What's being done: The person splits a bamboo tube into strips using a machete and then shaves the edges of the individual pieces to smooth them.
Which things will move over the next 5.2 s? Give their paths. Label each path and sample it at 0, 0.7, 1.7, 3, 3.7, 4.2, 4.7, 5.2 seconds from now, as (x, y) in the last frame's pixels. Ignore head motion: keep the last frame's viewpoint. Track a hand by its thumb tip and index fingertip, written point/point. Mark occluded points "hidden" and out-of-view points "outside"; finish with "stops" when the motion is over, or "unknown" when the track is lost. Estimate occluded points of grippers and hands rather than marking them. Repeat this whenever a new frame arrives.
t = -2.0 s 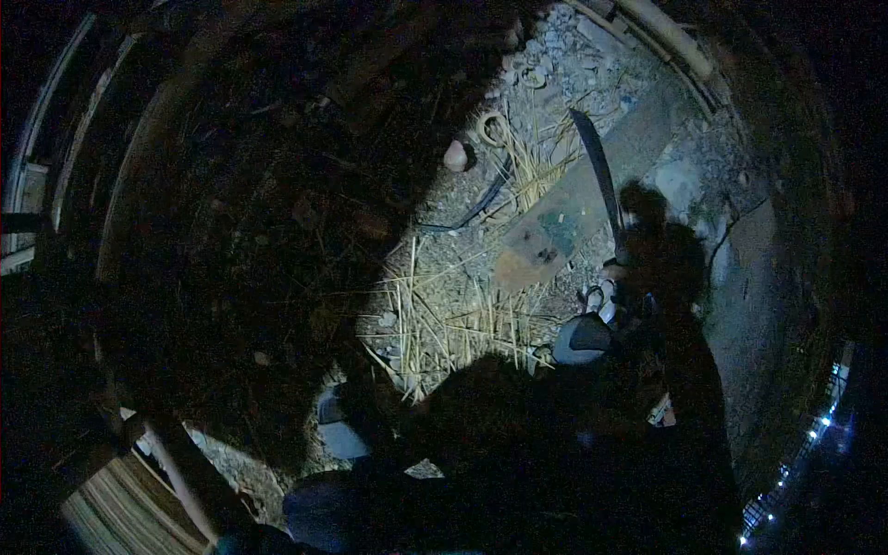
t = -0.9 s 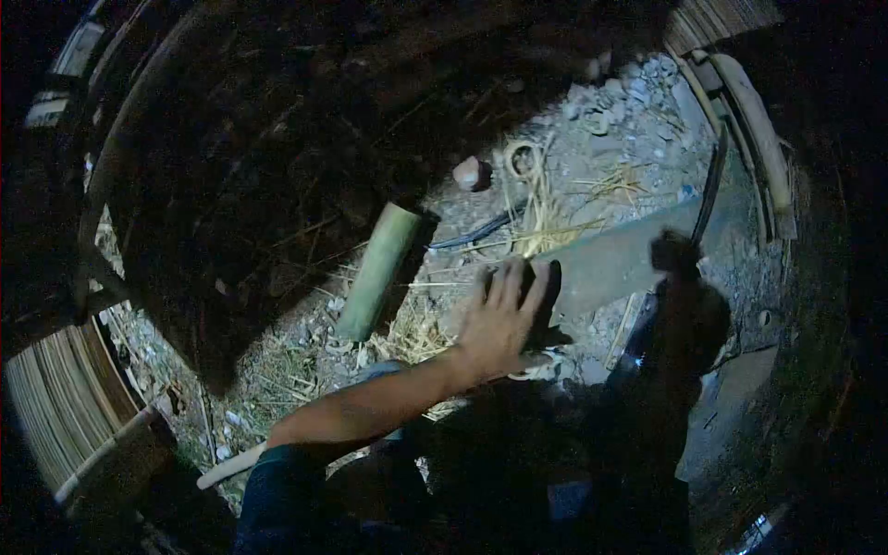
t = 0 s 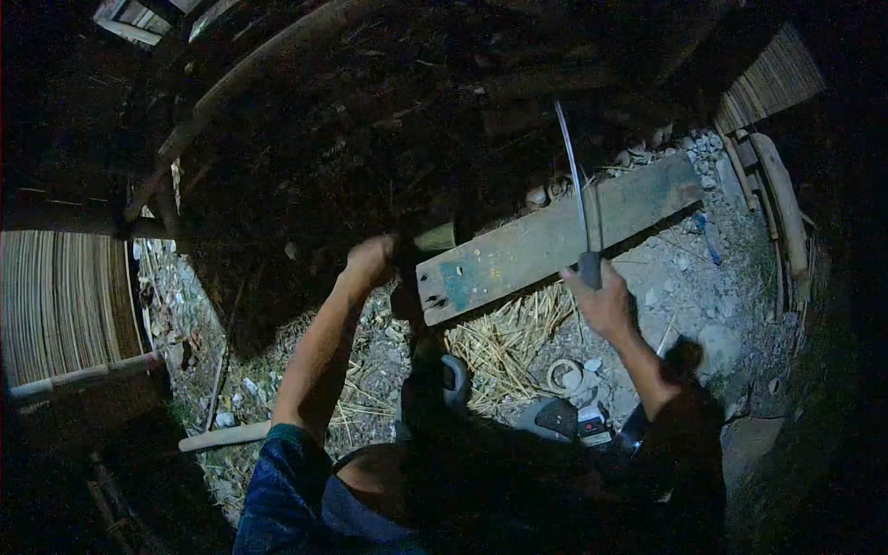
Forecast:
machete: (576, 194) (582, 197) (547, 223) (549, 268) (543, 207) (535, 210) (528, 202) (510, 249)
green bamboo tube: (420, 243) (550, 234) (546, 254) hidden hidden hidden hidden hidden
split bamboo half: hidden hidden hidden (515, 231) (507, 247) (510, 247) (515, 244) (472, 256)
split bamboo half: hidden hidden hidden (545, 180) (556, 155) stops
left hand: (391, 266)/(393, 234) (547, 269)/(532, 213) (501, 114)/(521, 42) (544, 266)/(527, 207) (528, 273)/(521, 248) (527, 271)/(523, 250) (462, 242)/(414, 181) (497, 153)/(492, 103)
right hand: (572, 273)/(588, 275) (584, 353)/(592, 326) (592, 321)/(592, 320) (556, 323)/(573, 311) (586, 344)/(589, 346) (583, 339)/(589, 335) (572, 325)/(581, 316) (537, 319)/(551, 310)

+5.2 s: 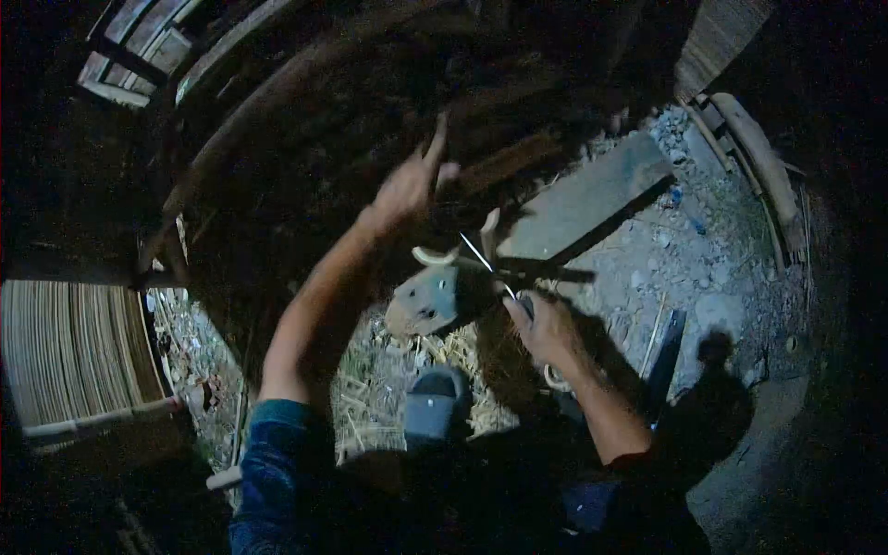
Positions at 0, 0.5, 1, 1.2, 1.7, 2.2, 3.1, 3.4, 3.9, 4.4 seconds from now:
machete: (476, 253) (480, 242) (507, 227) (518, 184) (468, 209) (471, 210) (459, 208) (494, 263) (493, 247) (619, 199)
split bamboo half: (447, 266) (428, 318) (445, 252) (477, 247) (494, 261) (494, 260) (487, 254) (485, 261) (439, 308) (460, 314)
bamboo strip: (490, 233) (512, 194) stops
left hand: (448, 170)/(435, 126) (423, 318)/(422, 261) (452, 277)/(455, 256) (470, 275)/(478, 249) (486, 274)/(500, 256) (485, 272)/(501, 251) (470, 285)/(460, 245) (461, 165)/(442, 54) (397, 272)/(389, 256) (428, 328)/(427, 304)
right hand: (509, 312)/(525, 303) (523, 299)/(533, 308) (539, 303)/(542, 313) (556, 301)/(552, 308) (528, 328)/(541, 318) (529, 324)/(543, 315) (521, 319)/(536, 310) (524, 324)/(535, 318) (543, 311)/(551, 312) (625, 292)/(619, 297)

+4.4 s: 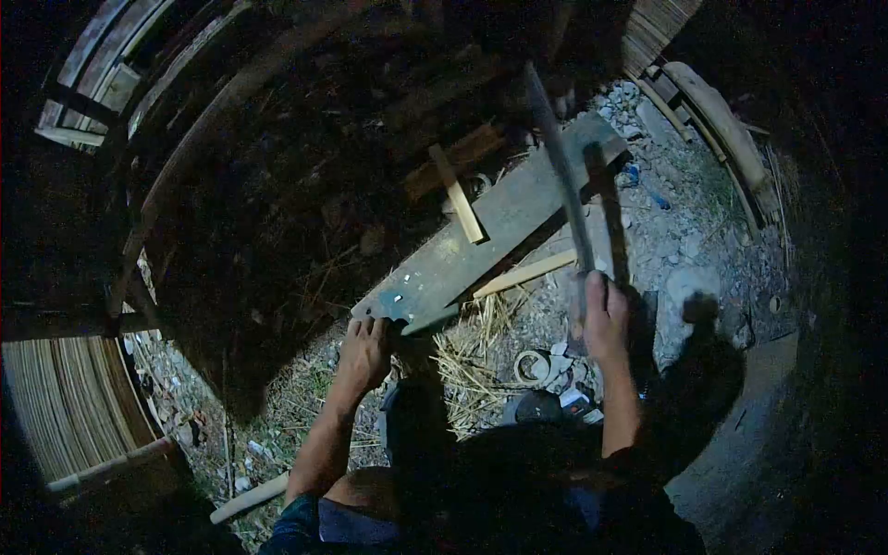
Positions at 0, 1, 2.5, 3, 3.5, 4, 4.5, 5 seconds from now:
machete: (566, 187) (659, 195) (590, 197) (471, 199) (456, 196) (427, 209) (430, 206) (422, 195)
split bamboo half: (416, 326) (484, 178) hidden hidden hidden hidden hidden hidden
split bamboo half: (454, 161) (454, 161) (404, 188) (412, 263) (453, 256) (454, 261) stops
bamboo strip: (524, 273) (485, 208) hidden hidden hidden hidden hidden hidden
left hand: (386, 344)/(381, 320) (491, 250)/(471, 237) (393, 200)/(381, 191) (443, 282)/(403, 247) (465, 297)/(448, 243) (466, 292)/(450, 239) stops
right hand: (583, 285)/(578, 290) (657, 260)/(624, 259) (603, 287)/(580, 293) (529, 328)/(505, 319) (515, 338)/(514, 330) (501, 340)/(507, 330) stops

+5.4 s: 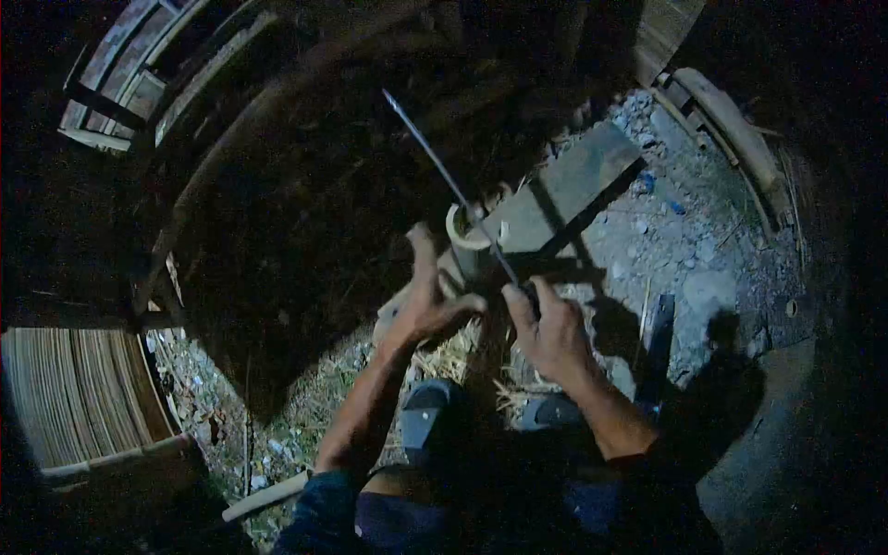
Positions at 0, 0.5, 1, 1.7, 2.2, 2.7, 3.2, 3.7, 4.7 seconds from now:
machete: (458, 194) (476, 238) (476, 202) (444, 210) (442, 212) (439, 209) (494, 253) (561, 221) (657, 223)
split bamboo half: (473, 241) (455, 263) (456, 260) (461, 262) (462, 263) (461, 258) (414, 279) stops
bamboo strip: hidden hidden hidden hidden hidden hidden (457, 237) (369, 301) (557, 249)
left hand: (473, 296)/(429, 225) (434, 232)/(418, 196) (486, 298)/(462, 239) (467, 282)/(458, 257) (468, 286)/(459, 250) (452, 288)/(425, 233) (379, 212)/(340, 194) (379, 276)/(348, 290) (519, 260)/(508, 238)
right hand: (511, 295)/(525, 295) (526, 316)/(540, 313) (534, 325)/(538, 320) (508, 321)/(520, 320) (503, 324)/(513, 319) (504, 310)/(518, 310) (529, 310)/(534, 326) (552, 299)/(564, 302) (617, 281)/(620, 286)

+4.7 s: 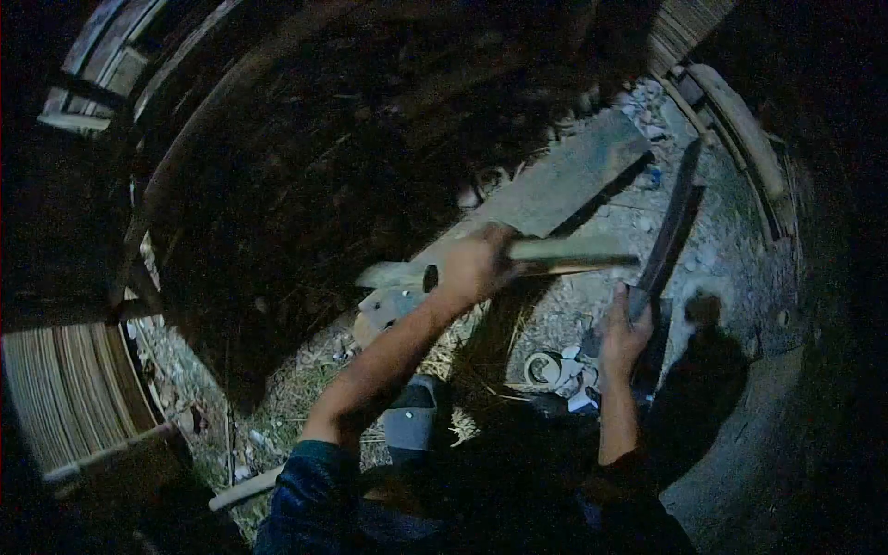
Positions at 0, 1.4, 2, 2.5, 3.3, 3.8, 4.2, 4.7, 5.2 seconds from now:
machete: (669, 229) (595, 198) (477, 194) (476, 198) (453, 190) (461, 251) (546, 206) (689, 218) (668, 203)
split bamboo half: (397, 275) (425, 271) (478, 261) (483, 261) (471, 259) hidden hidden hidden hidden
bamboo strip: (562, 266) (364, 180) stops
bamboo strip: (558, 248) (322, 199) stops
bamboo strip: hidden hidden hidden hidden hidden (360, 293) (394, 299) (572, 273) (572, 264)
bamboo strip: hidden hidden hidden hidden hidden (521, 217) (552, 252) (552, 252) (563, 281)
left hand: (515, 258)/(504, 232) (399, 279)/(401, 256) (470, 277)/(468, 267) (475, 279)/(475, 265) (400, 273)/(359, 226) (482, 320)/(456, 191) (370, 308)/(378, 274) (565, 286)/(552, 260) (551, 304)/(554, 269)
right hand: (621, 288)/(623, 292) (594, 309)/(570, 305) (518, 338)/(525, 331) (520, 337)/(533, 321) (500, 317)/(519, 302) (510, 350)/(520, 351) (559, 302)/(558, 302) (661, 294)/(637, 285) (652, 285)/(627, 279)

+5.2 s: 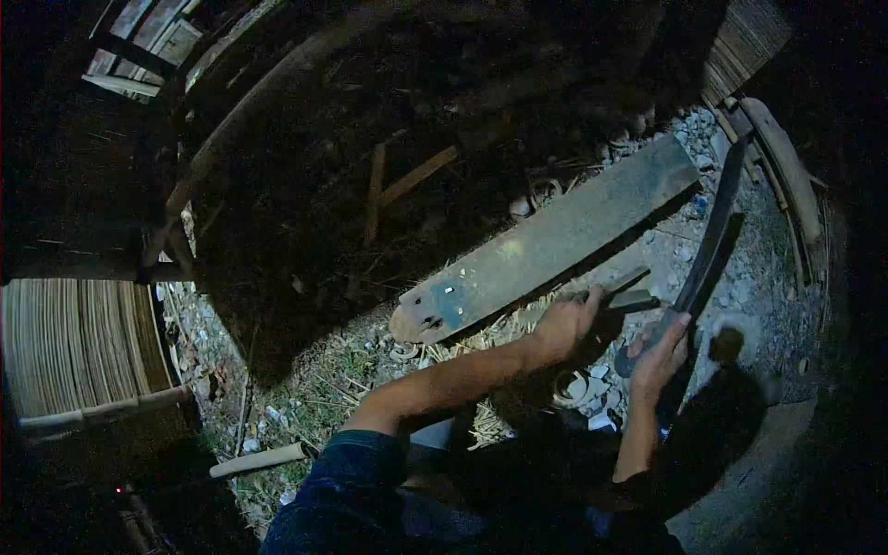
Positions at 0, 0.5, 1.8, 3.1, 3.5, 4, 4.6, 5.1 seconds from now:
machete: (712, 236) (688, 242) (627, 215) (618, 233) (633, 216) (649, 225) (636, 197) (611, 230)
bamboo strip: (613, 284) (370, 218) (344, 210) stops
bamboo strip: (610, 300) (383, 205) (368, 193) stops
dark green bamboo tube: hidden hidden (412, 268) (427, 256) (520, 153) hidden hidden hidden
thick bamboo tube: hidden hidden (524, 115) (524, 115) (524, 115) (536, 106) (462, 209) (534, 267)
left hand: (589, 322)/(596, 287) (361, 202)/(374, 210) (390, 311)/(377, 302) (403, 287)/(391, 254) (496, 184)/(467, 172) (528, 127)/(504, 120) (502, 258)/(489, 218) (534, 302)/(518, 250)
right hand: (688, 315)/(664, 306) (673, 306)/(651, 301) (611, 312)/(599, 320) (608, 330)/(598, 328) (618, 312)/(607, 314) (619, 321)/(623, 310) (625, 342)/(605, 323) (583, 418)/(587, 392)

